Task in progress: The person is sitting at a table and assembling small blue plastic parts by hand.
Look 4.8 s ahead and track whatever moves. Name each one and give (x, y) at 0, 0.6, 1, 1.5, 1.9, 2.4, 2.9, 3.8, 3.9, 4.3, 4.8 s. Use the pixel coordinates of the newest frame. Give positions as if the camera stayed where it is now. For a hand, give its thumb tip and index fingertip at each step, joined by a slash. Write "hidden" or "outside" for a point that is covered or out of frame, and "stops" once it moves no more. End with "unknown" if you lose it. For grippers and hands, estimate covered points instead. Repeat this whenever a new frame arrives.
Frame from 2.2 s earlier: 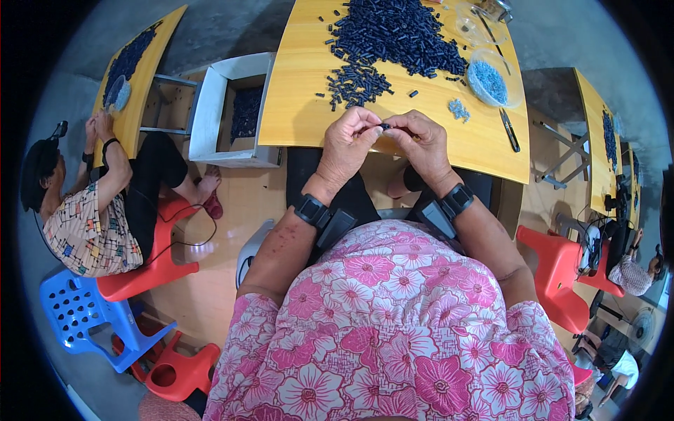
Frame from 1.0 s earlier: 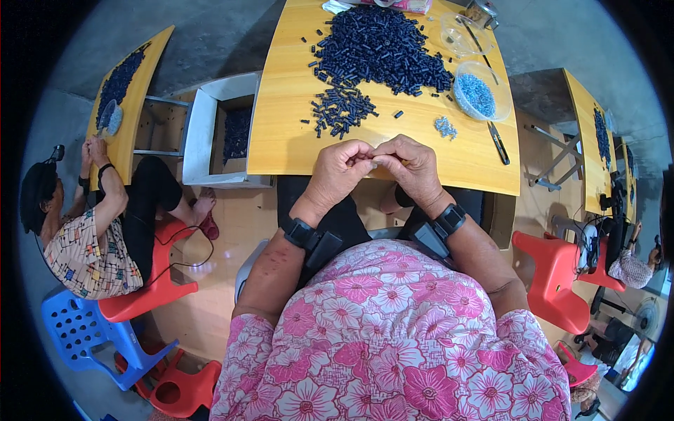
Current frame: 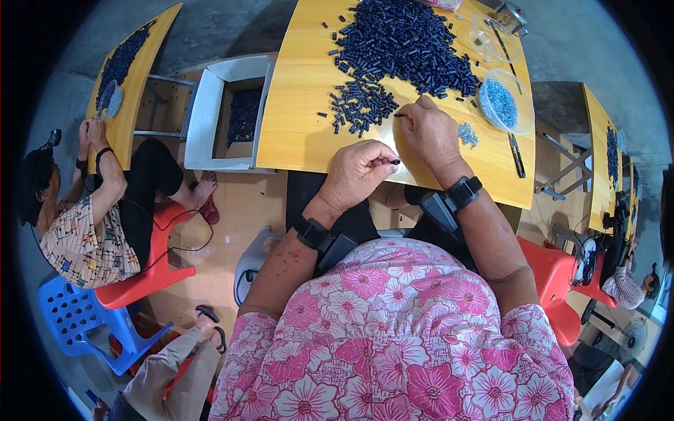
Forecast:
dark blue plastic tube part: (396, 162) (393, 146) (397, 154) (395, 162) (393, 164) (394, 162) (396, 173) (398, 175) (398, 175) (400, 172) (395, 167)
small dark blue plastic cap: (401, 116) (406, 144) (403, 155) (400, 162) (401, 170) (402, 168) (403, 170) (404, 169) (404, 169) (404, 169) (426, 157)
left hand: (389, 168)/(391, 161) (390, 154)/(389, 149) (392, 160)/(395, 157) (392, 171)/(393, 163) (391, 172)/(395, 166) (390, 171)/(395, 166) (391, 179)/(392, 173) (394, 182)/(392, 177) (395, 183)/(392, 177) (394, 181)/(395, 175) (389, 175)/(396, 170)
right hand: (406, 116)/(408, 119) (411, 152)/(417, 145) (408, 161)/(407, 151) (404, 168)/(400, 161) (401, 179)/(405, 167) (404, 175)/(407, 164) (413, 168)/(406, 170) (406, 174)/(405, 171) (408, 172)/(406, 168) (411, 168)/(408, 169) (432, 154)/(421, 160)

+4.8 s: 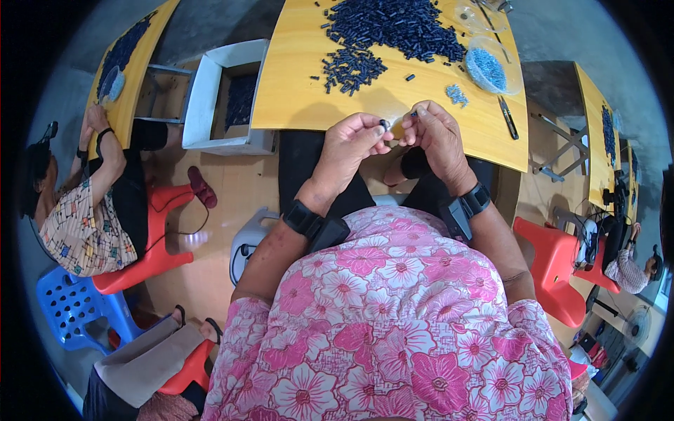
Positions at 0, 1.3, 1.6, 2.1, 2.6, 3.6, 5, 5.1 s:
dark blue plastic tube part: (383, 123) (383, 135) (384, 136) (382, 138) (384, 139) (388, 140) stops
left hand: (378, 131)/(385, 127) (379, 140)/(383, 138) (378, 141)/(383, 139) (379, 142)/(384, 141) (381, 143)/(386, 142) (384, 145)/(389, 143) stops
right hand: (419, 111)/(409, 117) (463, 118)/(463, 116) (462, 118)/(465, 117) (472, 115)/(472, 115) (476, 137)/(473, 130) (471, 126)/(472, 128) (456, 127)/(459, 127) (444, 128)/(445, 128)

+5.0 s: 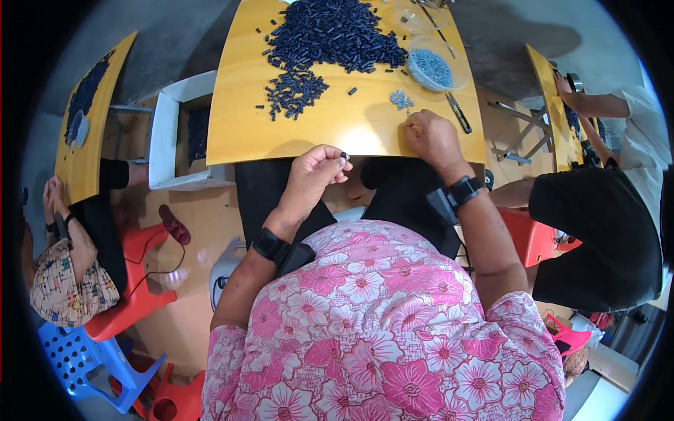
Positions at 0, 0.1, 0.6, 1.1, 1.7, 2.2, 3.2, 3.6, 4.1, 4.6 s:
dark blue plastic tube part: (343, 156) (345, 156) (341, 145) (341, 146) (341, 134) (339, 122) (341, 127) (343, 128) (346, 132) (351, 132)
left hand: (341, 160)/(346, 157) (341, 159)/(346, 157) (337, 151)/(343, 148) (339, 153)/(344, 147) (339, 143)/(342, 136) (338, 129)/(344, 123) (337, 131)/(346, 130) (340, 133)/(347, 134) (344, 137)/(350, 135) (350, 138)/(352, 135)
right hand: (410, 128)/(414, 128) (398, 132)/(399, 131) (353, 146)/(355, 146) (351, 151)/(351, 145) (349, 139)/(345, 130) (354, 125)/(353, 121) (352, 134)/(349, 129) (353, 132)/(349, 123) (360, 137)/(349, 128) (360, 132)/(353, 130)

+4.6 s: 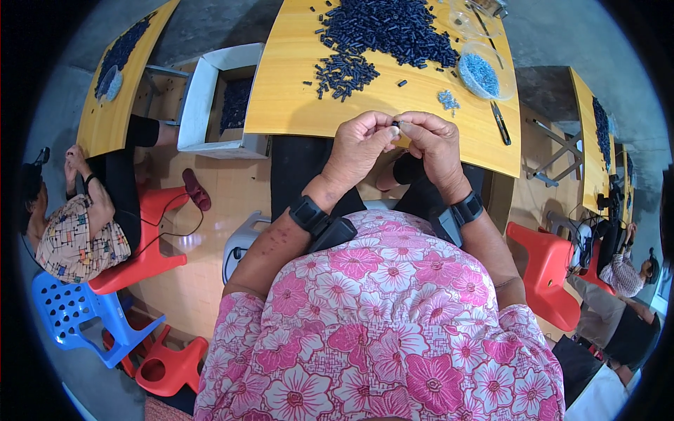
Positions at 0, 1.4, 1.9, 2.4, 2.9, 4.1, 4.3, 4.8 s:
dark blue plastic tube part: (396, 124) (400, 123) (398, 126) (386, 127) (382, 127) (385, 136) stops
small dark blue plastic cap: hidden hidden hidden hidden hidden (406, 127) (403, 131) (390, 134)
left hand: (394, 130)/(396, 128) (397, 132)/(394, 128) (396, 134)/(394, 130) (383, 135)/(384, 131) (377, 134)/(378, 131) (381, 143)/(383, 139) stops
right hand: (406, 126)/(398, 123) (411, 119)/(402, 119) (407, 122)/(401, 122) (414, 128)/(407, 119) (407, 127)/(397, 119) (412, 127)/(399, 121) (410, 132)/(398, 123) (397, 138)/(390, 128)

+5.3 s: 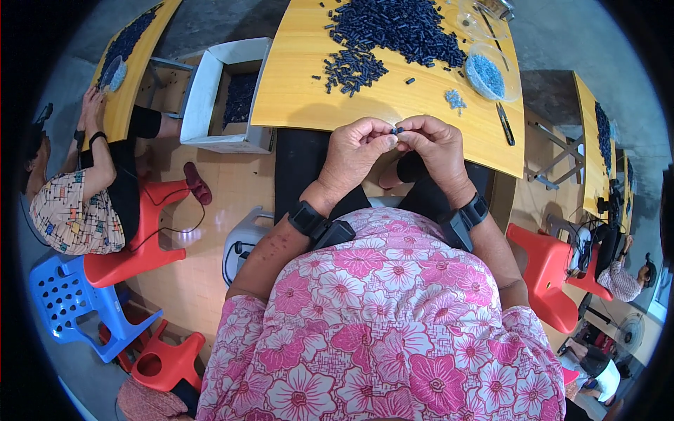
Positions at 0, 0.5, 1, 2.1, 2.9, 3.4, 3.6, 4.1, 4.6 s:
dark blue plastic tube part: (394, 132) (396, 135) (392, 134) (396, 139) (399, 143) (399, 143) (399, 145) (399, 150) (397, 151)
left hand: (390, 141)/(391, 135) (394, 144)/(396, 138) (389, 140)/(391, 139) (392, 146)/(392, 142) (392, 150)/(395, 146) (394, 151)/(395, 147) (394, 152)/(395, 150) (395, 154)/(395, 153) (395, 156)/(396, 156)
right hand: (405, 136)/(400, 129) (412, 134)/(405, 117) (415, 144)/(397, 130) (407, 131)/(397, 123) (406, 132)/(397, 127) (407, 134)/(400, 130) (406, 136)/(400, 136) (404, 142)/(400, 141) (405, 146)/(400, 145)

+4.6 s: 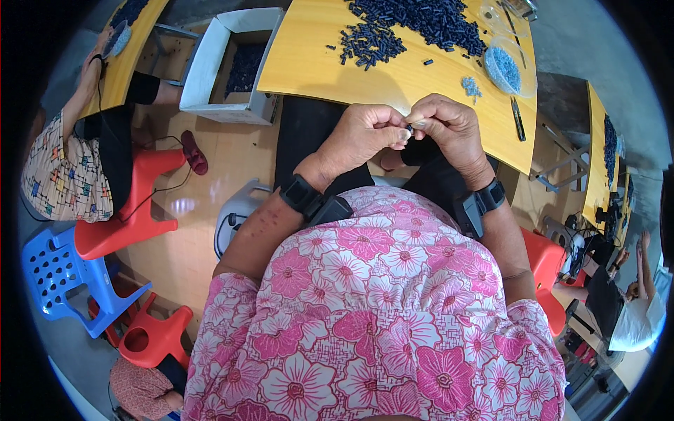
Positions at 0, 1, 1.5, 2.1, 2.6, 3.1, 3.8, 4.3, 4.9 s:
dark blue plastic tube part: (409, 128) (406, 121) (405, 121) (400, 119) (406, 113) (403, 113) (401, 116) (400, 108) (397, 111)
left hand: (405, 133)/(406, 133) (401, 128)/(401, 124) (399, 128)/(399, 123) (395, 128)/(397, 124) (403, 120)/(406, 119) (399, 118)/(403, 118) (398, 124)/(401, 122) (394, 116)/(399, 115) (394, 118)/(399, 119)
right hand: (417, 124)/(412, 123) (416, 114)/(405, 109) (414, 114)/(405, 107) (407, 117)/(402, 112) (417, 113)/(406, 102) (415, 117)/(405, 105) (410, 125)/(405, 112) (412, 112)/(401, 104) (405, 120)/(397, 107)

